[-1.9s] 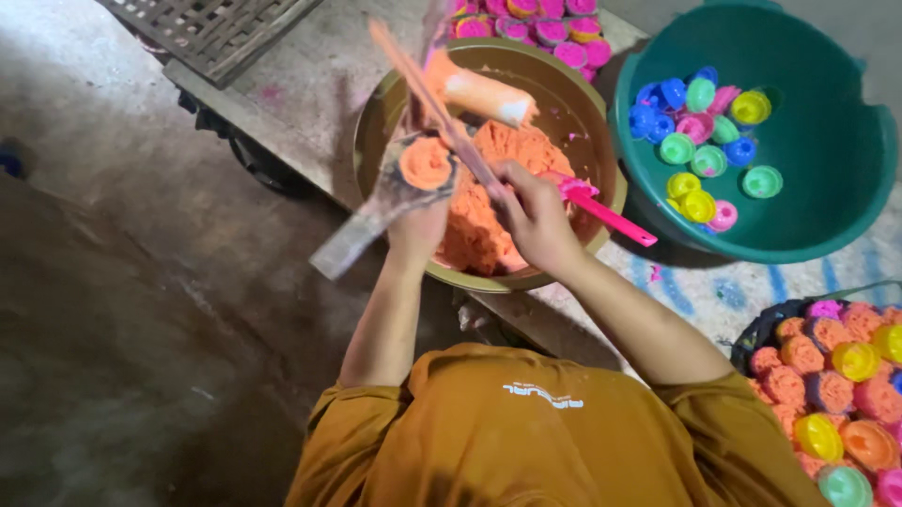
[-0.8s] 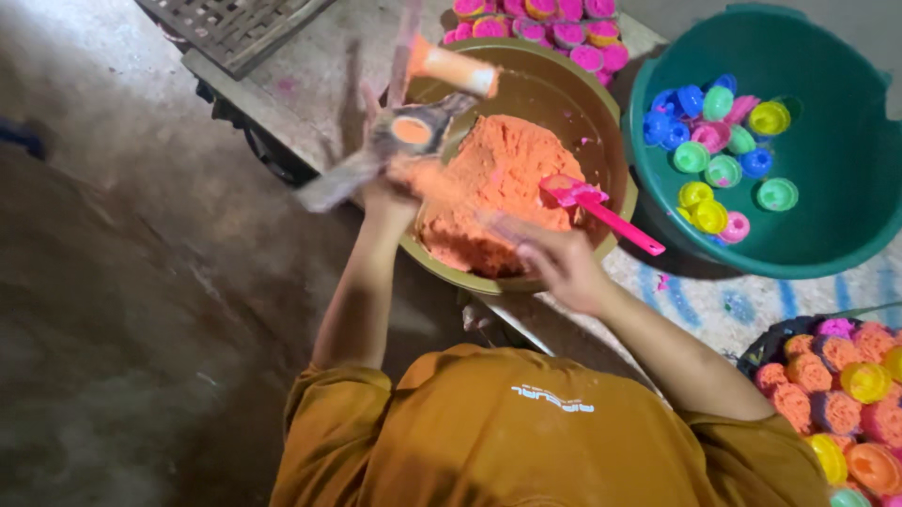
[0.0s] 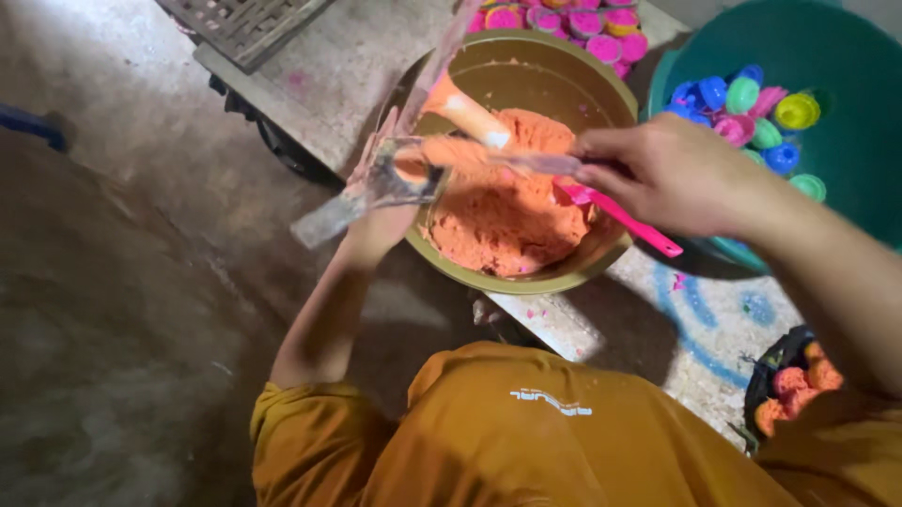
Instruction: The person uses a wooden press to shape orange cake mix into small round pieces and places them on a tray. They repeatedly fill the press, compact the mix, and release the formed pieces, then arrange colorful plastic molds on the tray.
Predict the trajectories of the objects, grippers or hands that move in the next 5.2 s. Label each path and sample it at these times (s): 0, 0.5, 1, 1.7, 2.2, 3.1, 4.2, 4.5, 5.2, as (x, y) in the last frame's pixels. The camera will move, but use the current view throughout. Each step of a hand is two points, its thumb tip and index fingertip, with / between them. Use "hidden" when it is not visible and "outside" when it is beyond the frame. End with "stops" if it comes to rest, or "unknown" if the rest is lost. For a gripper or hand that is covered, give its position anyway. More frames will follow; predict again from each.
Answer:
wooden press with brass tube and plunger: (406, 155) (375, 135) (649, 240) outside outside outside outside outside outside
long narrow wooden spatula: (521, 162) (546, 175) (745, 241) stops
left hand: (403, 147)/(419, 117) (383, 135)/(391, 126) (571, 296)/(585, 296) outside/(863, 501) outside outside outside outside (852, 462)/outside
right hand: (579, 181)/(565, 163) (570, 211)/(560, 187) (815, 208)/(786, 120) outside outside outside outside outside outside

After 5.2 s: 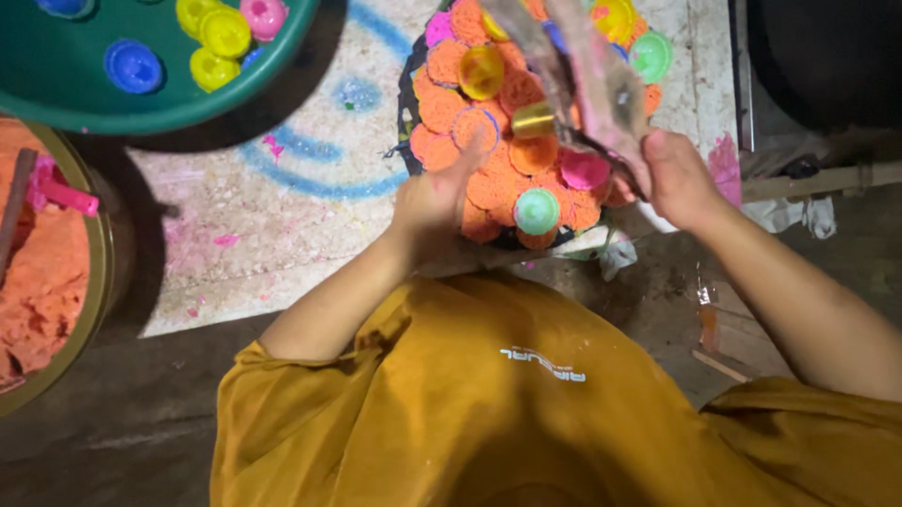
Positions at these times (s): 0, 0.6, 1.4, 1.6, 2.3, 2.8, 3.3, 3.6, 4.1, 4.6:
wooden press with brass tube and plunger: (592, 99) (694, 101) (709, 108) (709, 108) (569, 102) (566, 101) (577, 90) (602, 87) (664, 146) (689, 168)
left hand: (463, 188)/(474, 133) (532, 146)/(533, 138) (529, 135)/(523, 136) (539, 126)/(529, 125) outside/(490, 23) outside/(487, 29) (494, 18)/(517, 18) (518, 93)/(524, 76) (497, 178)/(518, 141) (498, 182)/(518, 150)
right hand: (658, 138)/(622, 183) (772, 154)/(678, 143) (777, 160)/(672, 162) (778, 161)/(670, 160) (622, 116)/(627, 166) (613, 125)/(620, 140) (630, 115)/(635, 136) (646, 122)/(640, 151) (681, 202)/(637, 192) (697, 225)/(641, 215)

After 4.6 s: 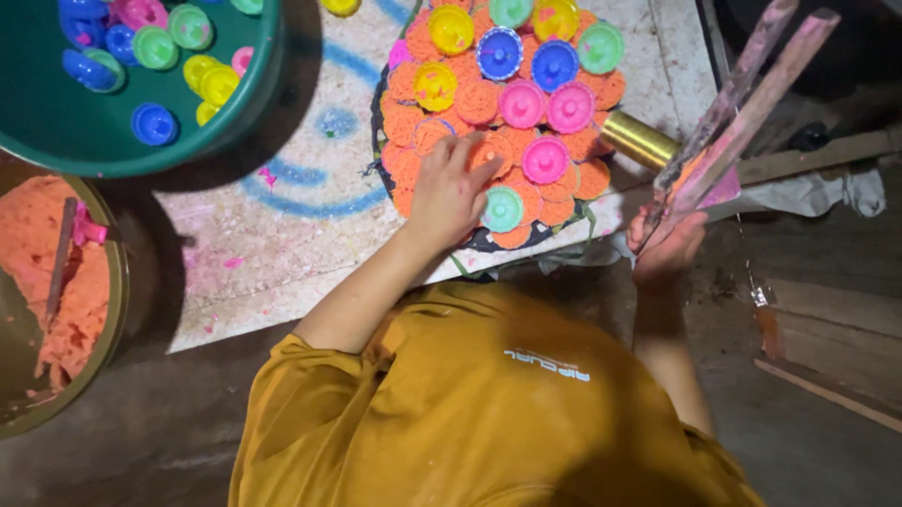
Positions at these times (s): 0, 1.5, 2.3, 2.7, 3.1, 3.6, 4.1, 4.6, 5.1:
wooden press with brass tube and plunger: (693, 158) outside outside outside outside outside outside outside outside
long narrow wooden spatula: (59, 275) (59, 275) (59, 275) (154, 332) outside (25, 214) (41, 304) outside outside
left hand: (480, 195)/(496, 161) outside outside outside outside outside outside outside outside
right hand: (708, 218)/(649, 212) outside outside outside outside outside outside outside outside

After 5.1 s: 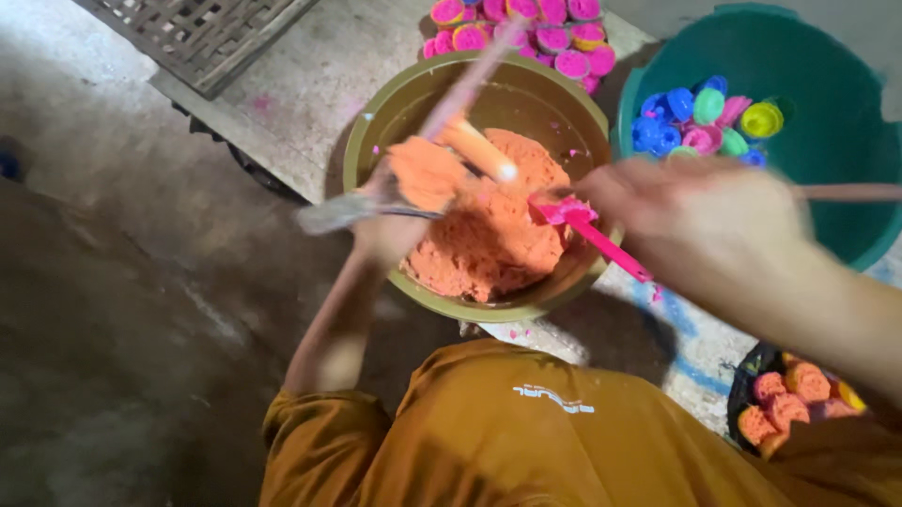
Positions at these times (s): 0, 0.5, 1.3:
wooden press with brass tube and plunger: (423, 180) (468, 221) (467, 210)
long narrow wooden spatula: (662, 193) (602, 217) (599, 225)
left hand: (448, 201)/(436, 168) (479, 216)/(486, 197) (470, 208)/(459, 153)
right hand: (617, 210)/(604, 192) (555, 250)/(543, 229) (556, 238)/(545, 214)

